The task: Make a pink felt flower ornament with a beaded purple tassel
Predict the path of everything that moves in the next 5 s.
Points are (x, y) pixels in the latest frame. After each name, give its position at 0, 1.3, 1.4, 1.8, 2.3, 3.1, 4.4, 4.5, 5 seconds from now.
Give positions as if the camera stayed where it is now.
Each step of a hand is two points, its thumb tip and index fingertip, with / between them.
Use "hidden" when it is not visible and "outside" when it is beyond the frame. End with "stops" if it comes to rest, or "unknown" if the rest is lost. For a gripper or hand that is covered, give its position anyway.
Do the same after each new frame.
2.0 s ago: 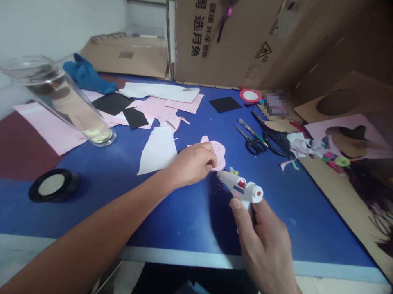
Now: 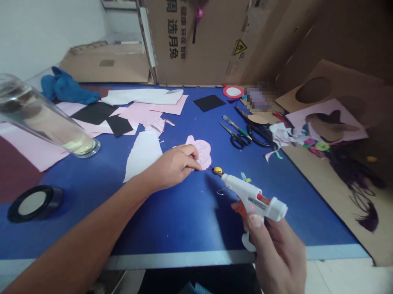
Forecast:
white hot glue gun: (253, 200) (262, 201) (263, 201) (263, 201) (265, 202) stops
left hand: (192, 165)/(203, 174) (195, 164)/(198, 168) (195, 164)/(198, 169) (199, 164)/(197, 166) (201, 164)/(197, 166) (197, 164)/(197, 165) (194, 165)/(198, 165) (195, 164)/(198, 164) (199, 167)/(199, 164)
right hand: (248, 211)/(239, 204) (260, 213)/(246, 198) (262, 212)/(247, 198) (258, 213)/(244, 201) (261, 213)/(247, 199) (262, 215)/(248, 202) (263, 213)/(248, 202) (260, 213)/(248, 200) (264, 215)/(249, 200)

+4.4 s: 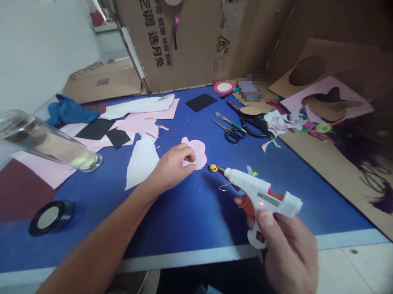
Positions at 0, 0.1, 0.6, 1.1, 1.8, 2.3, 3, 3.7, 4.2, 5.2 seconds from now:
white hot glue gun: (262, 195) (262, 195) (262, 195) (263, 195) (262, 195) (262, 195) (263, 195) (261, 195) (253, 182) (166, 118)
left hand: (191, 165)/(194, 165) (192, 165)/(193, 165) (195, 167)/(194, 165) (189, 167)/(196, 166) (189, 187)/(199, 181) (185, 179)/(192, 169) (191, 188)/(201, 178) (184, 180)/(193, 167) (233, 205)/(230, 206) (174, 138)/(177, 139)
right hand: (257, 206)/(245, 196) (254, 206)/(245, 194) (258, 207)/(246, 195) (257, 208)/(245, 194) (260, 209)/(245, 196) (260, 209)/(246, 195) (259, 210)/(245, 197) (259, 208)/(244, 196) (251, 196)/(238, 181) (212, 127)/(208, 121)

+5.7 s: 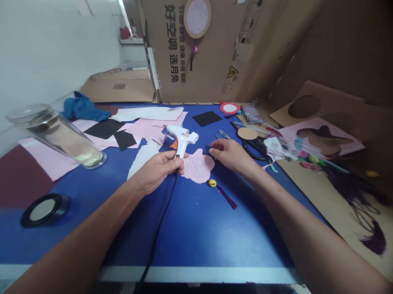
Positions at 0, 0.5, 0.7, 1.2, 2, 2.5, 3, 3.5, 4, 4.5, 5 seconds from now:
white hot glue gun: (181, 139) (182, 138) (180, 137) (167, 136) (151, 136) (153, 137) (152, 136) (151, 135) (151, 136) (152, 136) (145, 134)
pink felt flower with beaded purple tassel: (198, 166) (198, 168) (197, 165) (200, 151) (183, 145) (186, 147) (185, 145) (184, 144) (185, 144) (185, 146) (179, 144)
left hand: (186, 159)/(185, 165) (188, 161)/(184, 168) (185, 158)/(183, 164) (178, 160)/(172, 153) (176, 152)/(158, 154) (178, 154)/(161, 155) (176, 153)/(160, 154) (176, 153)/(160, 154) (174, 153)/(159, 154) (174, 154)/(159, 154) (169, 153)/(155, 152)
right hand: (211, 151)/(208, 148) (204, 159)/(203, 151) (205, 159)/(204, 146) (208, 146)/(212, 135) (182, 162)/(185, 149) (180, 168)/(182, 157) (181, 166)/(186, 156) (183, 165)/(186, 151) (185, 165)/(189, 151) (190, 159)/(193, 151) (191, 168)/(193, 153)

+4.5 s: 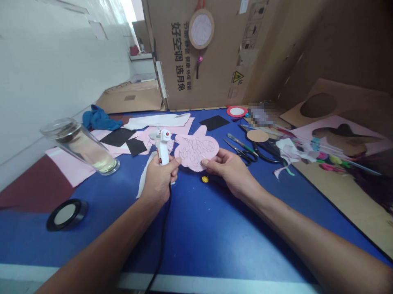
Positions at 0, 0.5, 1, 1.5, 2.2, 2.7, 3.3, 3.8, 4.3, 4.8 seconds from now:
white hot glue gun: (163, 142) (156, 140) (161, 141) (165, 142) (169, 143) (161, 140) (146, 136) (161, 141) (188, 148) (232, 146)
pink felt flower with beaded purple tassel: (196, 150) (192, 147) (195, 151) (203, 148) (207, 140) (193, 147) (189, 163) (196, 160) stops
left hand: (185, 158)/(170, 159) (180, 157)/(166, 157) (183, 159)/(168, 158) (185, 161)/(175, 158) (188, 162)/(180, 161) (183, 156)/(172, 151) (172, 151)/(160, 151) (180, 154)/(171, 158) (203, 170)/(197, 166) (187, 170)/(186, 173)
right hand: (200, 163)/(203, 155) (202, 172)/(202, 158) (201, 175)/(202, 169) (207, 156)/(209, 154) (211, 150)/(212, 148) (204, 154)/(204, 154) (198, 170)/(199, 165) (208, 165)/(206, 157) (195, 164)/(191, 155) (223, 147)/(213, 151)

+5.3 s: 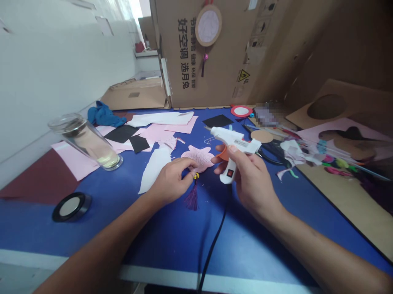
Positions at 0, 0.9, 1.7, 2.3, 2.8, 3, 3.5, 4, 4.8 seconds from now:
white hot glue gun: (234, 145) (237, 143) (238, 143) (244, 158) (241, 164) (243, 164) (241, 165) (235, 171) (222, 174)
left hand: (191, 173)/(199, 169) (196, 177)/(203, 173) (195, 176)/(205, 167) (200, 174)/(199, 170) (187, 176)/(198, 171) (191, 175)/(198, 171) (192, 173)/(198, 171) stops
right hand: (225, 144)/(216, 150) (228, 142)/(219, 156) (228, 142)/(219, 154) (233, 157)/(230, 176) (231, 164)/(230, 183) (231, 164)/(231, 183) (230, 166)/(230, 184) (224, 174)/(232, 197) (214, 179)/(221, 197)

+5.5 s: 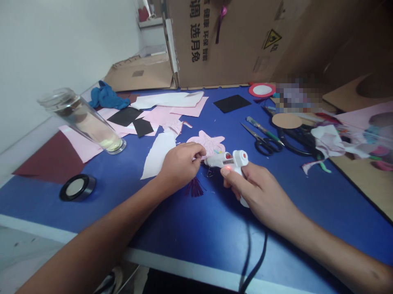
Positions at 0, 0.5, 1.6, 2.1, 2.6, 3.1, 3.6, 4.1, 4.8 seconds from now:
white hot glue gun: (231, 163) (230, 162) (231, 162) (229, 161) (231, 161) (234, 162) (236, 163) (236, 162) (251, 159)
right hand: (221, 167)/(231, 188) (222, 166)/(232, 187) (223, 167)/(232, 187) (222, 166)/(230, 186) (223, 166)/(233, 187) (225, 166)/(234, 186) (226, 167)/(238, 188) (227, 166)/(239, 188) (240, 163)/(247, 188)

